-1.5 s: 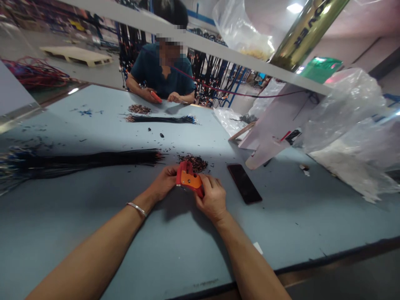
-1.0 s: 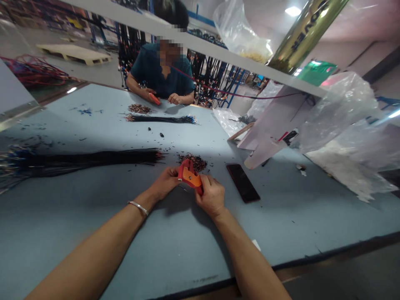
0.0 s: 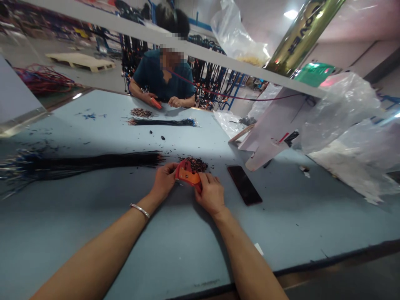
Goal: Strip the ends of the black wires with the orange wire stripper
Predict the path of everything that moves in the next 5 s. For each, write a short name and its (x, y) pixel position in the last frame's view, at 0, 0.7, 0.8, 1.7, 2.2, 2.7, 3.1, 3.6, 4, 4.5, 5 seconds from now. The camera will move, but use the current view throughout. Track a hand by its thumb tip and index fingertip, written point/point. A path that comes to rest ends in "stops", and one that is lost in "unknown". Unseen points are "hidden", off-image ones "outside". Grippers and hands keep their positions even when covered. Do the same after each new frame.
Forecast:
orange wire stripper: (191, 177) (202, 172) (202, 173) (213, 170) (210, 175) (202, 180) (199, 182) stops
right hand: (197, 185)/(197, 174) (200, 181)/(205, 169) (200, 181)/(205, 170) (206, 178)/(210, 170) (199, 185)/(198, 176) (201, 188)/(189, 188) (197, 193)/(187, 192) stops

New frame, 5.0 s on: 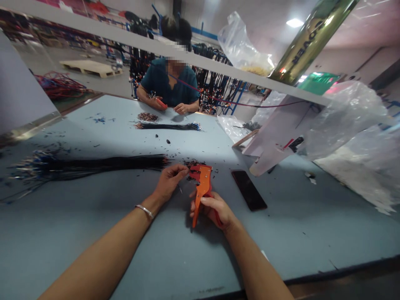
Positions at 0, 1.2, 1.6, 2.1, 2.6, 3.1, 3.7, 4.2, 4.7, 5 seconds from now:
right hand: (200, 199)/(192, 196) (201, 198)/(192, 196) (200, 199)/(192, 198) (197, 198)/(195, 201) (194, 197)/(195, 203) (194, 195)/(196, 204) (197, 193)/(197, 201) (199, 194)/(194, 197) stops

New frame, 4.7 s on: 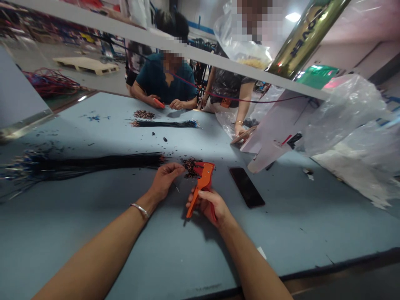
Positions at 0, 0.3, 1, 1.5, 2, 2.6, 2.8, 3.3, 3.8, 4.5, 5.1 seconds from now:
orange wire stripper: (204, 182) (203, 183) (207, 178) (190, 187) (192, 185) (192, 181) (192, 180) (194, 175) (216, 175) (200, 181) (198, 181)
single thin black wire: (176, 182) (176, 182) (178, 182) hidden hidden (179, 190) (179, 189) (179, 184) (179, 181) stops
left hand: (186, 168)/(184, 172) (186, 167)/(183, 171) (187, 167)/(184, 171) (188, 172)/(187, 172) (193, 179)/(192, 178) (192, 184)/(186, 185) (192, 182)/(188, 184) (191, 174)/(187, 178) (185, 165)/(183, 169) (186, 166)/(183, 171) (186, 167)/(186, 169)
right hand: (199, 192)/(193, 191) (196, 194)/(192, 192) (202, 189)/(202, 185) (198, 192)/(199, 180) (200, 190)/(200, 177) (200, 189)/(199, 177) (201, 188)/(199, 181) (199, 185)/(200, 181) (206, 182)/(205, 179) (191, 195)/(191, 189) (187, 199)/(187, 191)

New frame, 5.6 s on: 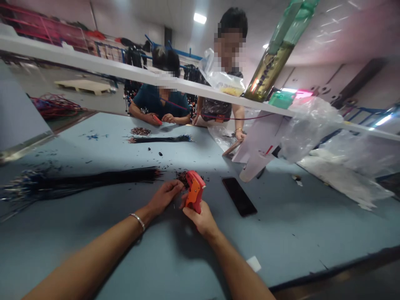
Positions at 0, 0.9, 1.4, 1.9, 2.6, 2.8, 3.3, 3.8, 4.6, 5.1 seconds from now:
orange wire stripper: (194, 192) (204, 188) (199, 190) (195, 192) (190, 193) (189, 195) stops
single thin black wire: (175, 198) (173, 193) (170, 191) (171, 194) (174, 178) (172, 179) (173, 179) (174, 178) (175, 180) (175, 181)
left hand: (185, 184)/(183, 191) (174, 174)/(177, 182) (172, 175)/(174, 181) (177, 179)/(175, 186) (176, 178)/(175, 182) (175, 178)/(173, 181) (176, 179)/(175, 182) (175, 179)/(175, 183) (176, 181)/(176, 185) (175, 182)/(176, 183)
right hand: (183, 209)/(183, 200) (193, 198)/(191, 194) (185, 206)/(184, 199) (184, 208)/(182, 201) (190, 210)/(183, 201) (190, 210)/(180, 200) (191, 211)/(180, 201) (191, 216)/(179, 202) (188, 223)/(178, 204) (186, 221)/(181, 206)

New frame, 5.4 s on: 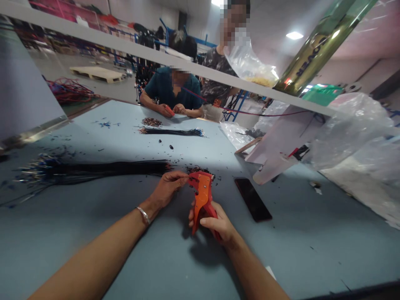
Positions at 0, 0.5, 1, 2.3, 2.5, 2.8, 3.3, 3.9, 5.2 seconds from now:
right hand: (200, 222)/(194, 206) (201, 221)/(194, 204) (201, 221)/(194, 204) (201, 219)/(194, 204) (201, 218)/(195, 204) (201, 217)/(196, 205) (199, 216)/(196, 206) (200, 217)/(195, 206) (197, 209)/(199, 208)

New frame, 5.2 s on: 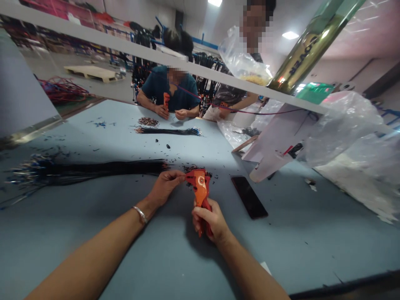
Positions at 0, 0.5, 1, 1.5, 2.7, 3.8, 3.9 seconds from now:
orange wire stripper: (201, 193) (213, 188) (205, 189) (203, 188) (194, 192) stops
right hand: (193, 208)/(195, 207) (206, 198)/(204, 197) (198, 206)/(194, 197) (198, 206)/(194, 198) (198, 205)/(199, 189) stops

